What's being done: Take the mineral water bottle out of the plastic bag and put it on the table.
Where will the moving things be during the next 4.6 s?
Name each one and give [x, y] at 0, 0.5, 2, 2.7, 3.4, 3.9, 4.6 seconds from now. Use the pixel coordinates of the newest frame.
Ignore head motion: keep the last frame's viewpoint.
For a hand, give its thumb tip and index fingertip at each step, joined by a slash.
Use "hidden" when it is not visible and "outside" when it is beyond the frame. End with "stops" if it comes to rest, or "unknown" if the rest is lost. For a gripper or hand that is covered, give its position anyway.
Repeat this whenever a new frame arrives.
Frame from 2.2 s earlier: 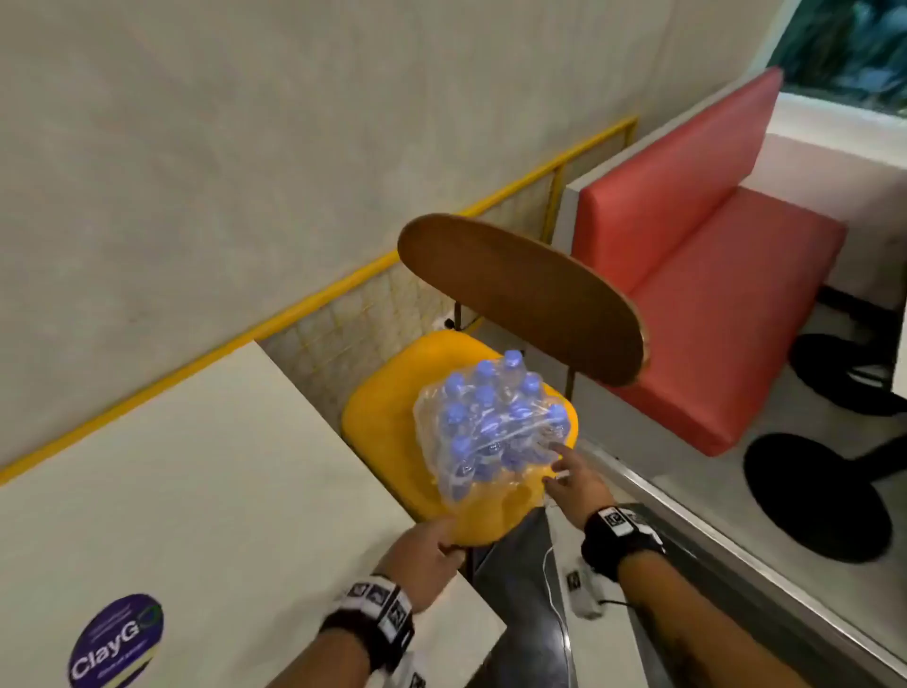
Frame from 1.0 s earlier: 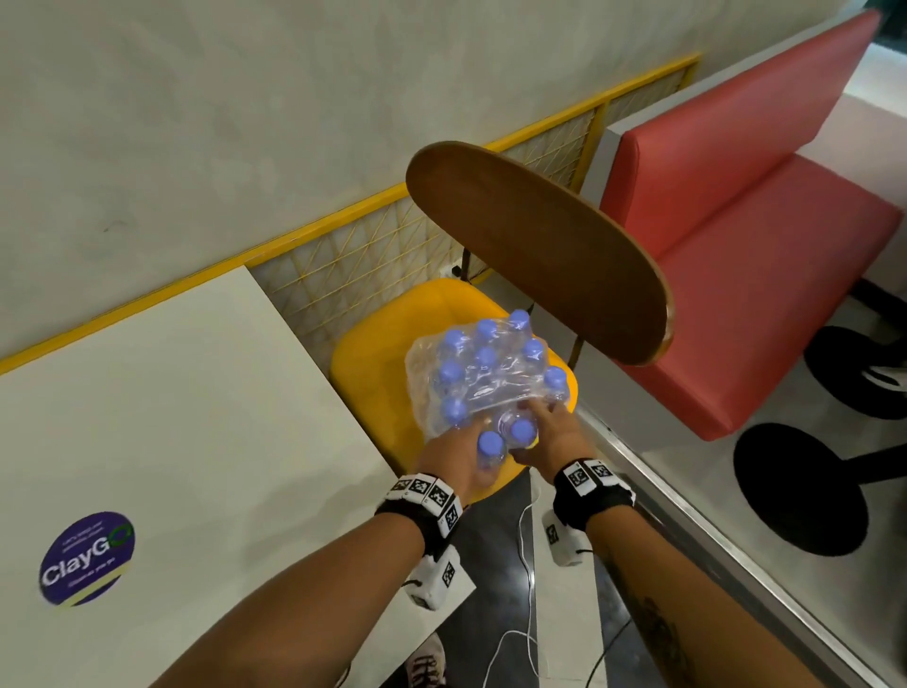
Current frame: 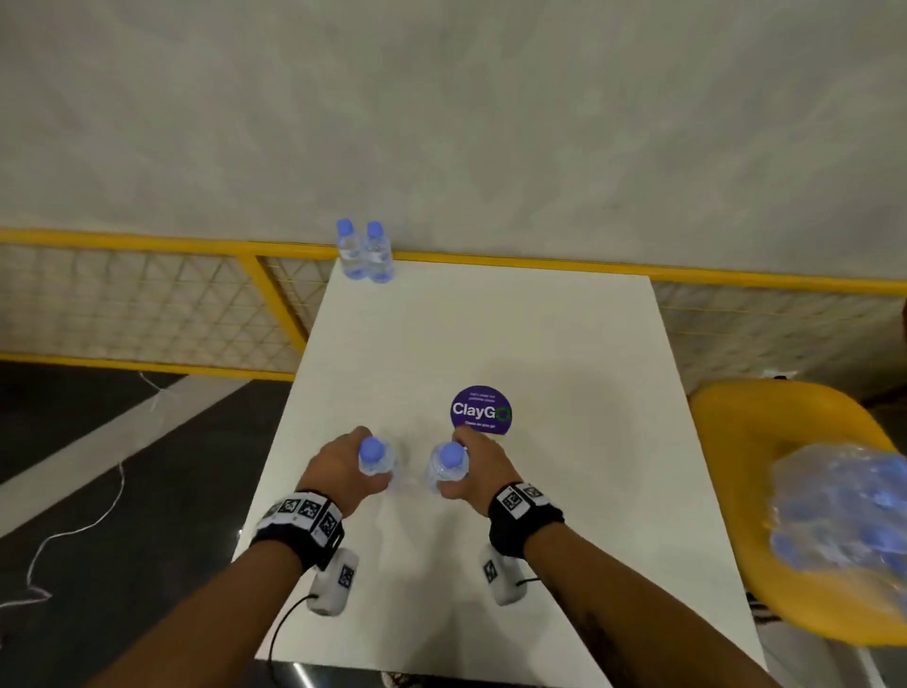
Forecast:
blue-capped water bottle: [377, 457] [358, 434] hidden hidden [351, 430] stops
blue-capped water bottle: [448, 462] [394, 438] hidden hidden [392, 438] stops
blue-capped water bottle: hidden hidden [871, 544] [867, 544] [735, 550] [429, 493] [339, 472]
blue-capped water bottle: hidden hidden outside outside [802, 603] [485, 501] [379, 473]
left hand: [397, 466]/[372, 460] [363, 447]/[352, 426] [888, 654]/[880, 598] [884, 573]/[820, 529] [749, 584]/[712, 544] [455, 511]/[426, 493] [359, 486]/[348, 468]
right hand: [437, 491]/[455, 461] [375, 464]/[391, 431] outside outside [763, 623]/[793, 587] [474, 532]/[481, 492] [368, 497]/[384, 484]

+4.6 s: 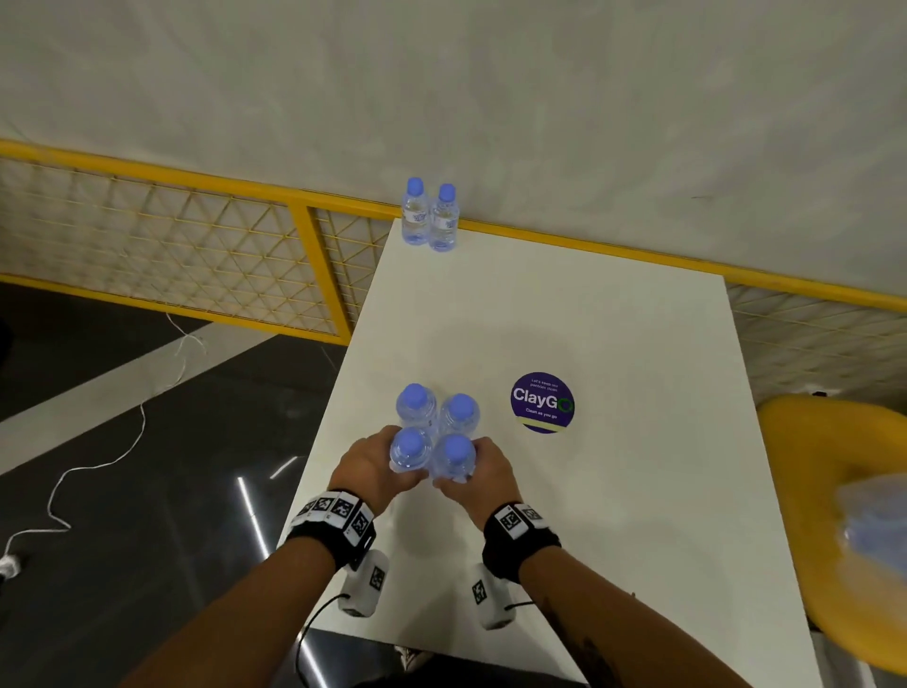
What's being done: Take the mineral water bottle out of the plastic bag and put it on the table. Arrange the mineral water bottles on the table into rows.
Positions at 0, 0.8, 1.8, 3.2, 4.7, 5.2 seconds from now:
blue-capped water bottle: hidden hidden hidden [711, 452] [508, 416] [522, 421]
blue-capped water bottle: hidden hidden hidden [816, 558] [503, 462] [523, 474]
left hand: [432, 468]/[416, 447] [463, 531]/[442, 528] outside [701, 449]/[687, 434] [511, 424]/[511, 401] [767, 540]/[756, 527]
right hand: [437, 480]/[458, 469] [512, 509]/[530, 486] outside [742, 553]/[763, 552] [487, 480]/[500, 458] [762, 560]/[773, 550]

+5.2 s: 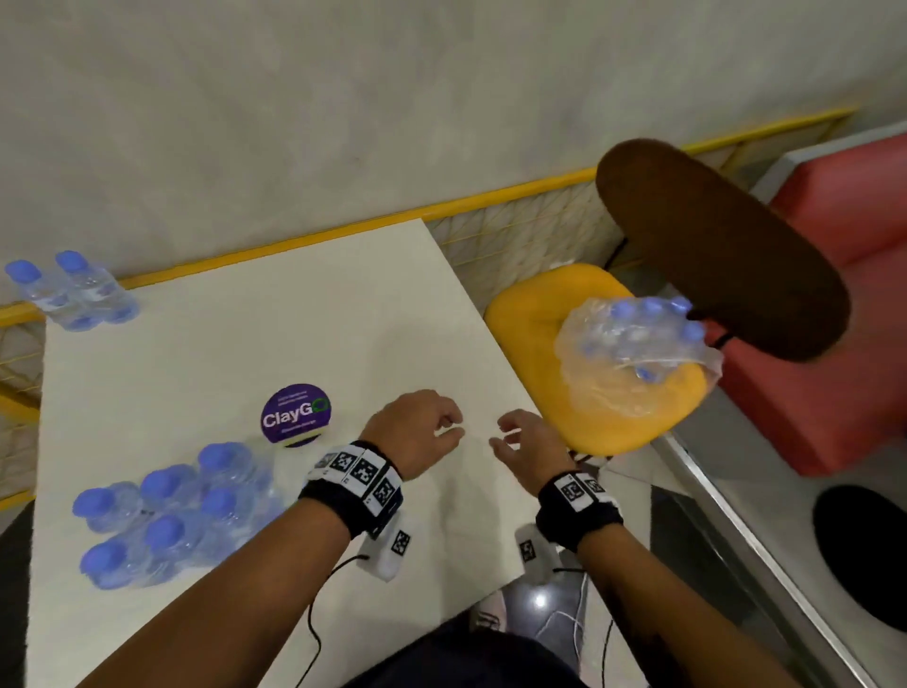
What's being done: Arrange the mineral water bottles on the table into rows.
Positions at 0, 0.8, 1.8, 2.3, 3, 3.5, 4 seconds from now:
blue-capped water bottle: hidden hidden [605, 406] [365, 413] [294, 445] [296, 437] [290, 436]
blue-capped water bottle: hidden hidden [672, 395] [468, 450] [298, 492] [292, 484] [291, 487]
left hand: [463, 432]/[459, 425] [642, 366]/[632, 378] [647, 408]/[627, 379] [390, 432]/[371, 405] [277, 480]/[268, 454] [270, 459]/[271, 441] [259, 446]/[265, 411]
right hand: [491, 442]/[499, 428] [659, 371]/[670, 364] [653, 410]/[677, 389] [461, 478]/[470, 443] [297, 526]/[306, 488] [290, 516]/[294, 473] [317, 505]/[319, 454]

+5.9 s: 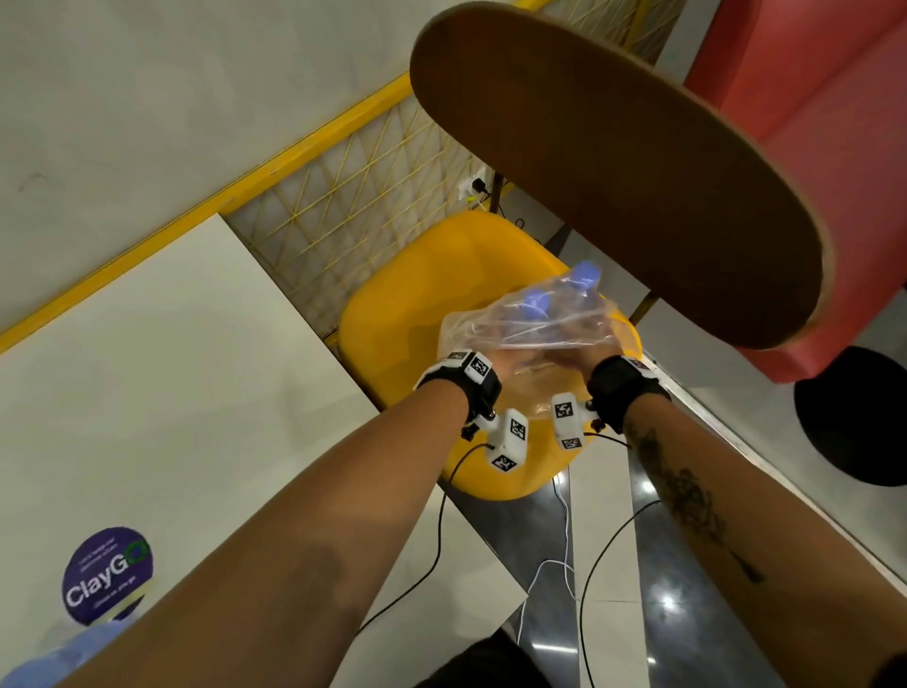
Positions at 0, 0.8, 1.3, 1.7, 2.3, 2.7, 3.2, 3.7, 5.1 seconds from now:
blue-capped water bottle: [530, 319] [535, 428] [446, 544] [167, 632] outside [58, 623] [65, 570] [55, 579] [99, 554]
blue-capped water bottle: [577, 298] [569, 387] [557, 472] [392, 615] [149, 683] [156, 671] [156, 666] [146, 679] [152, 672]
left hand: [547, 344]/[521, 349] [545, 437]/[535, 428] [446, 555]/[452, 529] [196, 654]/[161, 617] outside/[39, 684] [66, 687]/[43, 604] [93, 662]/[89, 621] [46, 588]/[44, 551] [87, 578]/[89, 530]
right hand: [538, 348]/[559, 337] [542, 384]/[552, 386] [537, 473]/[549, 477] [379, 662]/[378, 604] outside/[138, 684] outside/[149, 649] outside/[147, 646] outside/[135, 656] outside/[144, 650]

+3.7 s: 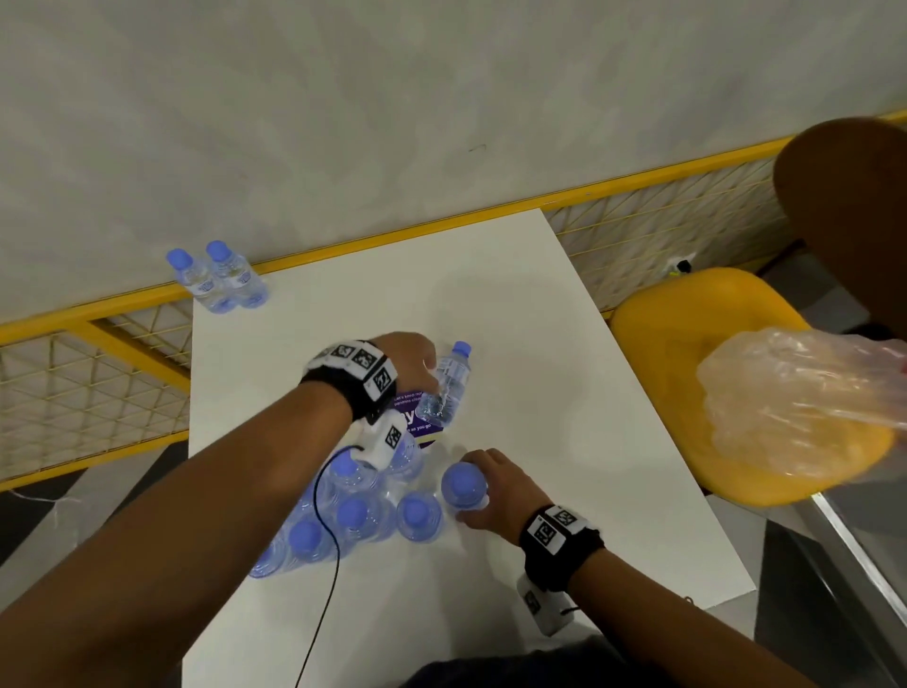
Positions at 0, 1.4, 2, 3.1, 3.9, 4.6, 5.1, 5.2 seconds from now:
blue-capped water bottle: [254, 495] [254, 495] hidden [266, 491] [187, 373] [217, 317] [210, 311] [203, 310]
blue-capped water bottle: [268, 559] [268, 559] [268, 559] [262, 558] [205, 357] [237, 305] stops
blue-capped water bottle: [445, 386] [456, 387] [439, 435] stops
left hand: [439, 388]/[428, 368] [449, 398]/[452, 369] [447, 439]/[442, 423] [243, 519]/[245, 476] [138, 367]/[139, 356] [193, 299]/[180, 301] [187, 297]/[170, 284] [182, 303]/[153, 275]
right hand: [457, 516]/[462, 467] [453, 514]/[461, 469] [451, 515]/[477, 436] [253, 559]/[249, 544] [173, 343]/[179, 334] [214, 289]/[227, 281] [212, 304]/[230, 282] [211, 315]/[230, 289]

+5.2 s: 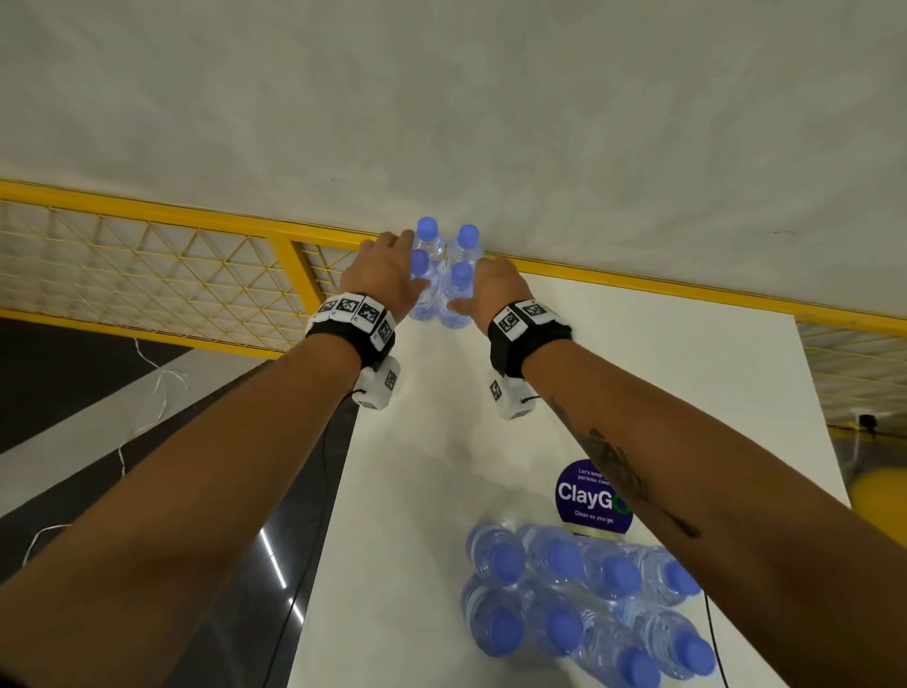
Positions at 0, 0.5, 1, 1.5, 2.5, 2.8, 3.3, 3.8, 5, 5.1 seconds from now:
blue-capped water bottle: [496, 553] [496, 553] [506, 560] [516, 416] [507, 253] [508, 254] [519, 264] [519, 264] hidden hidden
blue-capped water bottle: [493, 619] [493, 619] [484, 625] [523, 539] [498, 301] [497, 302] [501, 300] [501, 300] hidden hidden
blue-capped water bottle: [553, 553] [553, 553] [553, 553] [553, 553] [553, 553] [553, 553] [553, 553] [553, 550] [553, 283] [546, 283]
blue-capped water bottle: [553, 621] [553, 621] [553, 621] [553, 621] [553, 621] [553, 621] [553, 621] [550, 625] [559, 364] [550, 354]
left hand: [425, 282]/[407, 240] [498, 534]/[500, 507] [483, 574]/[502, 559] [509, 408]/[508, 394] [493, 249]/[498, 247] [496, 252]/[502, 250] [544, 373]/[565, 371] [571, 592]/[580, 563] [571, 264]/[562, 254] [561, 266]/[553, 254]
right hand: [448, 307]/[472, 285] [511, 577]/[518, 565] [519, 634]/[515, 633] [543, 540]/[551, 517] [502, 284]/[506, 282] [502, 285]/[505, 281] [556, 404]/[565, 389] [585, 636]/[591, 623] [570, 357]/[578, 348] [561, 344]/[568, 336]

